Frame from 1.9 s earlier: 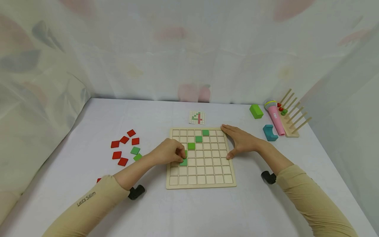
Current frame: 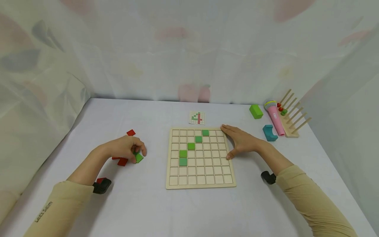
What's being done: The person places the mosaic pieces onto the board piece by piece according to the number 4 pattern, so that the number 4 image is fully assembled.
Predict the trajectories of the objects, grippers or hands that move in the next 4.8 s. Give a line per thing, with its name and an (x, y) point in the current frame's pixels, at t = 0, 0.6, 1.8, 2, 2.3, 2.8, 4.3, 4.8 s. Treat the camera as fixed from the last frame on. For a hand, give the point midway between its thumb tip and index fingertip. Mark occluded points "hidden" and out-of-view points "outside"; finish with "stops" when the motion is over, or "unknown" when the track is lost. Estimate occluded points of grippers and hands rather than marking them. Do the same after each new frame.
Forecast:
lime green square tile: (139, 157) (140, 157) (170, 151) (177, 152) (184, 154) (191, 157) (192, 162) (192, 162)
left hand: (134, 160) (134, 160) (167, 152) (174, 152) (181, 153) (188, 156) (189, 162) (189, 162)

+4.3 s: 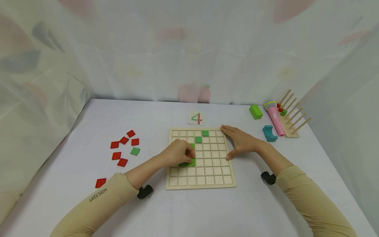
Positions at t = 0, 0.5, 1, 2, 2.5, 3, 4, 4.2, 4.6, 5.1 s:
mint green square tile: (135, 151) (135, 151) (135, 151) (135, 151) (135, 151) (136, 150) (140, 151) (147, 151) (165, 151) (187, 154)
left hand: (189, 162) (189, 162) (177, 147) (133, 147) (130, 151) (132, 152) (135, 151) (143, 151) (162, 151) (185, 154)

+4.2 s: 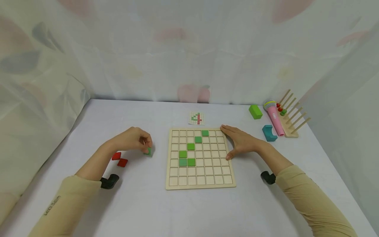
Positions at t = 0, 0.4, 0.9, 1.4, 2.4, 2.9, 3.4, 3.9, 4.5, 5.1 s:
mint green square tile: (147, 151) (165, 151) (187, 154) (200, 157) (201, 163) stops
left hand: (143, 151) (162, 151) (185, 154) (196, 156) (198, 161) (198, 162) (198, 162) (192, 149) (144, 118) (126, 127)

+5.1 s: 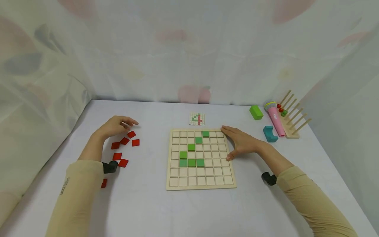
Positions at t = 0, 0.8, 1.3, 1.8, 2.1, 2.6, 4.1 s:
red square tile: (131, 134) (131, 134) (133, 134) (132, 133) (136, 132) (150, 122) (206, 137)
left hand: (127, 127) (126, 134) (128, 135) (128, 133) (131, 131) (146, 123) (203, 135)

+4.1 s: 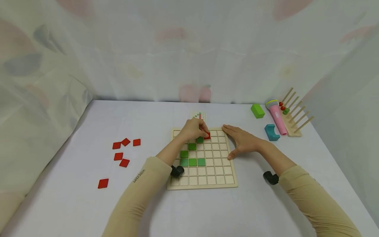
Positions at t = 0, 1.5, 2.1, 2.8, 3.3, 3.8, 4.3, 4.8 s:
left hand: (204, 134) (204, 138) (194, 128) (144, 130) (132, 142) stops

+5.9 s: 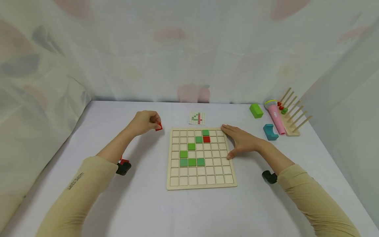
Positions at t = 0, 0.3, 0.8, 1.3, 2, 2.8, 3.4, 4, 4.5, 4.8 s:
red square tile: (159, 127) (173, 128) (197, 135) (208, 141) (208, 146) stops
left hand: (154, 125) (169, 126) (194, 134) (204, 140) (204, 144) (204, 146) (201, 140) (161, 119) (132, 128) (125, 133)

